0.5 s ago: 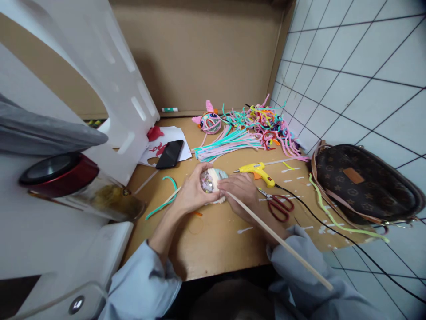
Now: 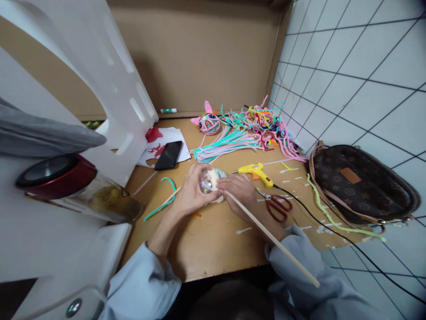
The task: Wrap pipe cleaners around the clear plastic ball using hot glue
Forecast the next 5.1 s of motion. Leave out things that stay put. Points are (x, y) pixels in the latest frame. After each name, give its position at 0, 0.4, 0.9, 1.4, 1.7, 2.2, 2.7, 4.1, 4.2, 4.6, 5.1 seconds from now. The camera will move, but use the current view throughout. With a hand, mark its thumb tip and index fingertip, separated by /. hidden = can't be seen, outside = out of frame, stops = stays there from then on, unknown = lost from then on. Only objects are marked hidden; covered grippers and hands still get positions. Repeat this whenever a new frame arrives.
cream pipe cleaner: hidden hidden (264, 229) (256, 231) (247, 233) (232, 222) (233, 179) (219, 181) (227, 185) (228, 185) (222, 183)
yellow hot glue gun: (256, 171) (256, 171) (256, 171) (256, 171) (256, 171) (253, 169) (255, 156) (237, 159) stops
left hand: (218, 190)/(211, 170) (219, 189)/(214, 169) (220, 190)/(219, 177) (220, 191)/(219, 177) (222, 199)/(218, 175) (216, 191)/(209, 169) (215, 184)/(204, 166) (217, 188)/(208, 169) stops

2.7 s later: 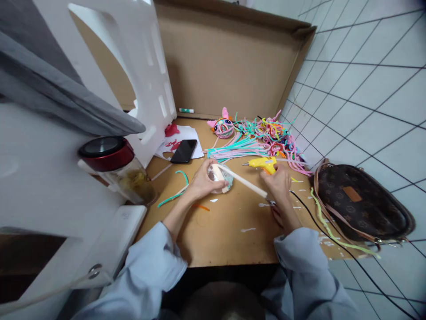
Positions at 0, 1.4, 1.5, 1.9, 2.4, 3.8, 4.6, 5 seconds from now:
cream pipe cleaner: (243, 181) (230, 180) (238, 185) (238, 185) (233, 183) (234, 185) (236, 186) (242, 193)
yellow hot glue gun: (264, 164) (249, 163) (249, 164) (249, 164) (249, 164) (252, 164) (256, 161) (251, 172)
right hand: (263, 171)/(270, 167) (250, 172)/(254, 172) (250, 172)/(254, 172) (251, 172)/(254, 173) (251, 172)/(254, 172) (252, 172)/(257, 173) (254, 169)/(257, 171) (251, 177)/(257, 176)

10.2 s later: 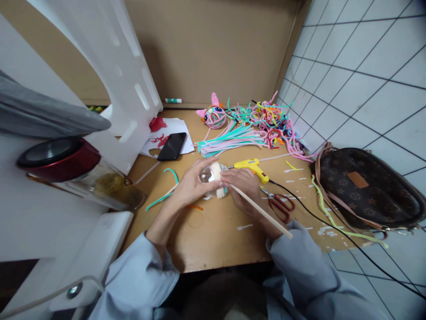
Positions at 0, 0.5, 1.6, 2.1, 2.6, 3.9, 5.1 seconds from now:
cream pipe cleaner: (257, 207) (256, 207) (257, 208) hidden hidden (246, 214) (223, 183)
left hand: (225, 183)/(219, 159) (225, 184)/(221, 165) (224, 184)/(223, 166) (224, 193)/(225, 168) (225, 193)/(224, 165) (223, 189)/(222, 166) (219, 181)/(211, 161)

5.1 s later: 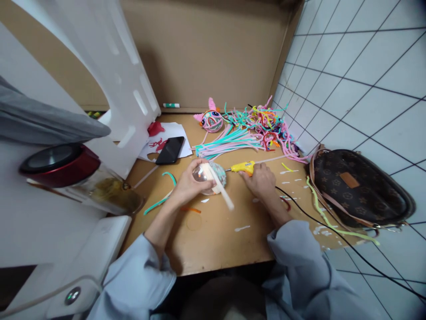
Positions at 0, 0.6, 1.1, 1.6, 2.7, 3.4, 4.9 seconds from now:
cream pipe cleaner: (220, 186) (220, 167) (222, 170) (223, 170) (225, 170) (225, 174) (250, 191)
yellow hot glue gun: (246, 167) (246, 158) (241, 160) (241, 160) (241, 160) (243, 158) (249, 170)
right hand: (241, 172)/(252, 168) (246, 167)/(254, 160) (240, 169)/(248, 162) (241, 169)/(248, 162) (241, 170)/(249, 163) (241, 168)/(249, 163) (232, 183)/(224, 183)

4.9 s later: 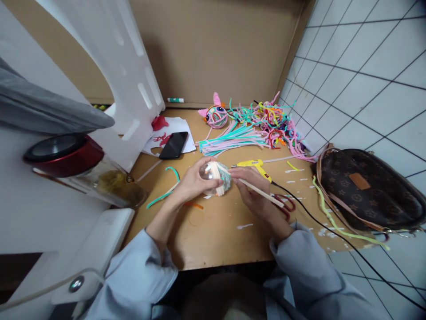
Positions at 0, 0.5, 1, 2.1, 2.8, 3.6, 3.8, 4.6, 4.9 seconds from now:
cream pipe cleaner: (255, 188) (251, 192) (248, 194) stops
right hand: (237, 179)/(228, 180) (233, 182)/(226, 185) (232, 183)/(223, 187) (230, 184)/(218, 186) (228, 185)/(218, 187) (229, 183)/(219, 185) stops

